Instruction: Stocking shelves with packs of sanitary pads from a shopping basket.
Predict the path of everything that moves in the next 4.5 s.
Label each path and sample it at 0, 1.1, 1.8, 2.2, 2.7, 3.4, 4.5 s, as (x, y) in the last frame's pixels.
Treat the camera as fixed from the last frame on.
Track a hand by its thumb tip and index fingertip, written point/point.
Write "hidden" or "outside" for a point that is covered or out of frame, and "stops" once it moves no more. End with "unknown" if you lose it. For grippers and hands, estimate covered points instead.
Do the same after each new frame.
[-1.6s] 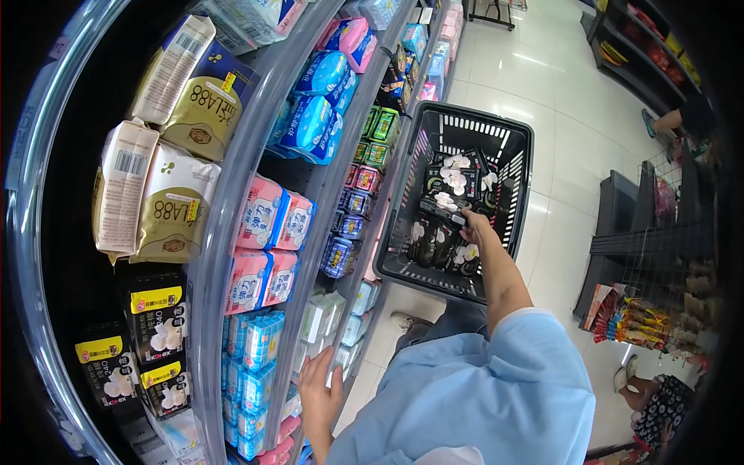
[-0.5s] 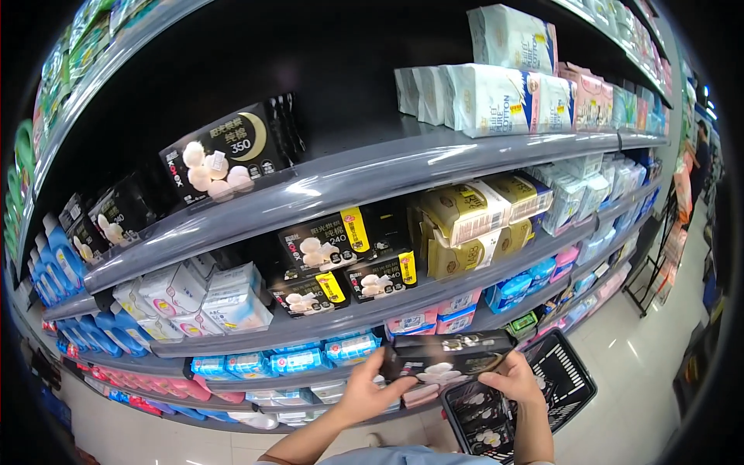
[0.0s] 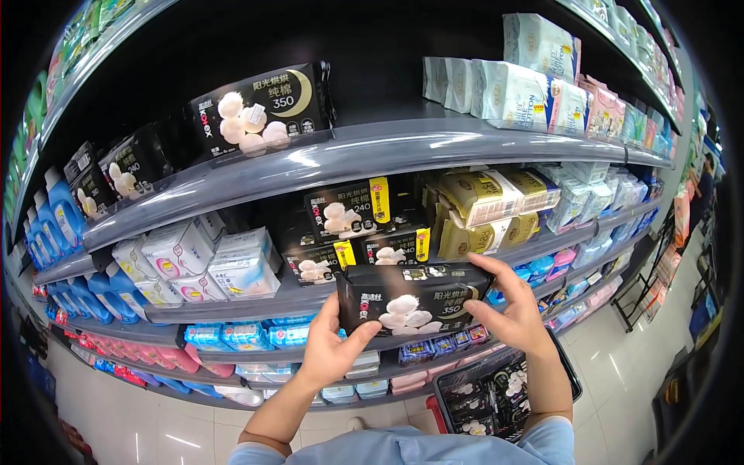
black Kotex sanitary pad pack: (415, 299) (345, 6) (286, 40) (289, 42) (287, 55) (279, 59) hidden
left hand: (377, 326)/(364, 292) (299, 332)/(275, 281) (246, 315)/(241, 305) (237, 309)/(230, 297) (222, 296)/(221, 284) (231, 291)/(230, 281) (384, 359)/(394, 351)
right hand: (468, 309)/(475, 256) (422, 24)/outside (294, 23)/(290, 13) (297, 26)/(297, 19) (293, 35)/(293, 31) (302, 59)/(276, 44) (515, 391)/(525, 387)

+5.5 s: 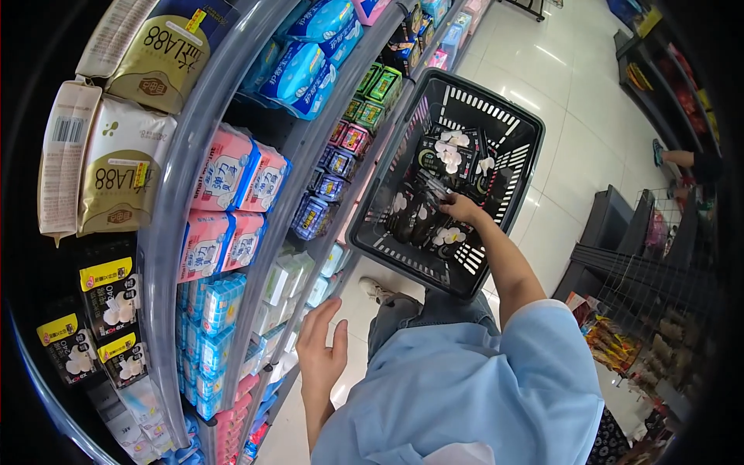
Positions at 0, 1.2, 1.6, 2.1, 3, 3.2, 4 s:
black Kotex pad pack with yellow sticker: (432, 189) (320, 279) (319, 288) (319, 266) (247, 234) (241, 241) (265, 285)
black Kotex sanitary pad pack: hidden (405, 219) (409, 219) (405, 210) (267, 293) (288, 280) (358, 236)
left hand: (342, 324)/(336, 305) (318, 302)/(316, 286) (322, 310)/(315, 289) (325, 291)/(314, 268) (295, 298)/(288, 275) (295, 297)/(286, 276) (288, 307)/(273, 285)
right hand: (438, 213)/(444, 200) (403, 215)/(421, 208) (412, 210)/(429, 205) (425, 211)/(414, 194) (327, 295)/(303, 255) (330, 291)/(323, 228) (366, 276)/(352, 236)

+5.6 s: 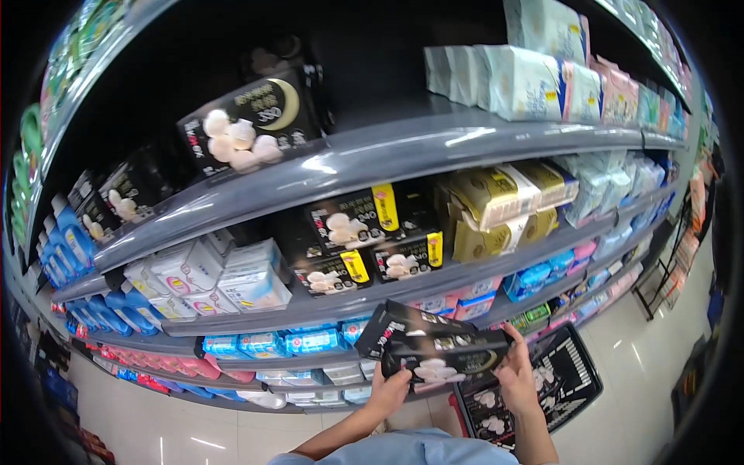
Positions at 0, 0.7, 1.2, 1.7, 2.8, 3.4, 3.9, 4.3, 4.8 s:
black Kotex pad pack with yellow sticker: (407, 325) (292, 170) outside (237, 11) hidden hidden hidden hidden hidden
black Kotex sanitary pad pack: (448, 358) (345, 276) (193, 60) (240, 43) (262, 51) (266, 62) (257, 59) hidden hidden
left hand: (406, 375)/(402, 350) (245, 359)/(224, 239) (176, 86)/(184, 63) (216, 63)/(202, 39) (242, 57)/(240, 57) (249, 70)/(246, 70) (212, 70)/(211, 77) unknown
right hand: (494, 372)/(497, 333) (403, 325)/(443, 121) (277, 48)/(281, 6) (285, 42)/outside (281, 47)/(295, 35) (278, 61)/(294, 59) (297, 53)/(314, 21) (539, 208)/(555, 142) (494, 419)/(505, 417)

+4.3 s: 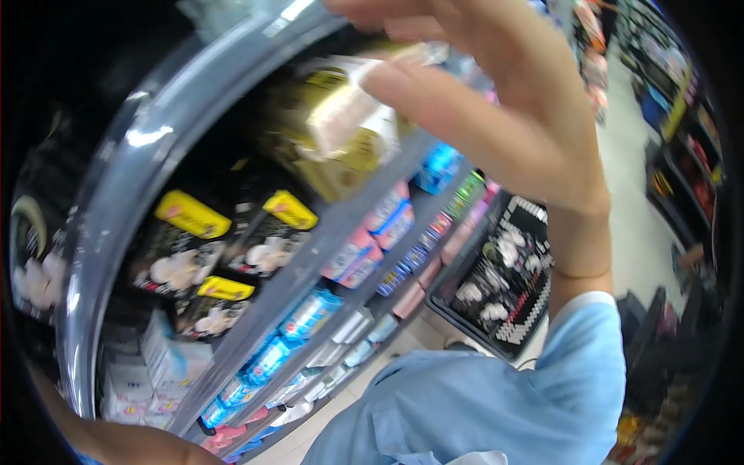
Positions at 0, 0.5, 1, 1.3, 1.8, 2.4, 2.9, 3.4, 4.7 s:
black Kotex sanitary pad pack: hidden (492, 315) (488, 313) (490, 301) (438, 323) (405, 335) (407, 333) (421, 321) (419, 329)
black Kotex sanitary pad pack: hidden (470, 295) (470, 295) (470, 295) (470, 295) (466, 297) (466, 292) (503, 276) (376, 270)
right hand: (377, 89)/outside (493, 308)/(502, 299) (493, 319)/(496, 304) (501, 302)/(500, 290) (476, 268)/(466, 255) (463, 307)/(480, 303) (466, 299)/(473, 296) (503, 293)/(507, 280) (483, 308)/(465, 269)

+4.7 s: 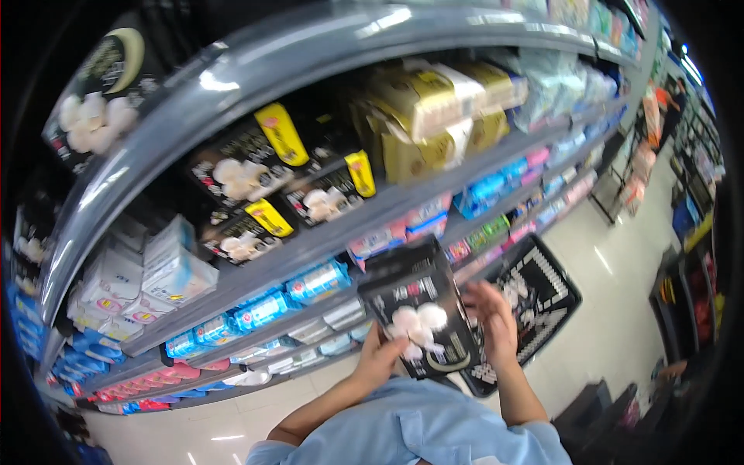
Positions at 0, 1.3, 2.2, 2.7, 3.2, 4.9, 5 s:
black Kotex sanitary pad pack: (423, 324) (119, 25) (151, 11) (138, 18) (143, 18) hidden hidden
left hand: (403, 341)/(402, 313) (235, 315)/(202, 281) (224, 303)/(206, 275) (201, 307)/(180, 282) unknown

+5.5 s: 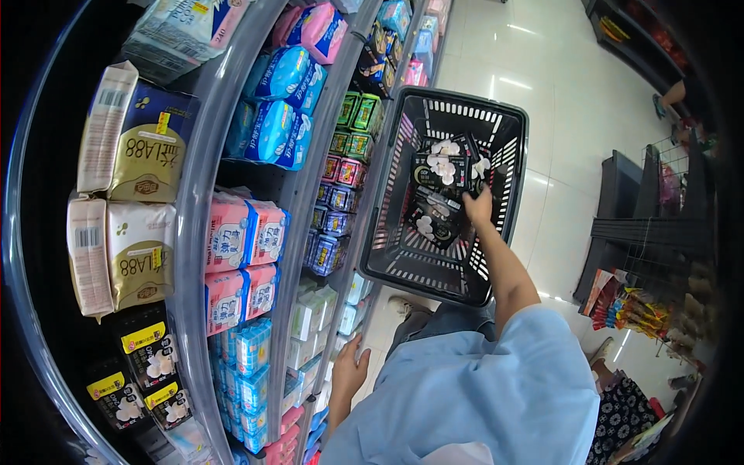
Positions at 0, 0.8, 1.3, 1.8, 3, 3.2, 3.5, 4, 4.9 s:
black Kotex sanitary pad pack: (432, 226) (427, 227) (427, 223) (374, 316) (320, 347) (322, 349) (338, 361) (384, 331) (375, 330)
black Kotex sanitary pad pack: (441, 203) (438, 213) (435, 211) (394, 318) (299, 327) (310, 317) (328, 300) (311, 312) (314, 305)
left hand: (368, 352)/(358, 336) (390, 372)/(379, 358) (384, 358)/(376, 341) (323, 306)/(353, 292) (304, 345)/(302, 317) (284, 343)/(297, 314) (304, 337)/(325, 323) (281, 344)/(291, 325) (297, 332)/(311, 318)
right hand: (463, 194)/(483, 183) (437, 247)/(452, 217) (436, 244)/(449, 226) (432, 291)/(415, 277) (364, 313)/(370, 272) (373, 308)/(372, 279) (393, 311)/(387, 285) (439, 277)/(429, 256) (423, 279)/(415, 265)

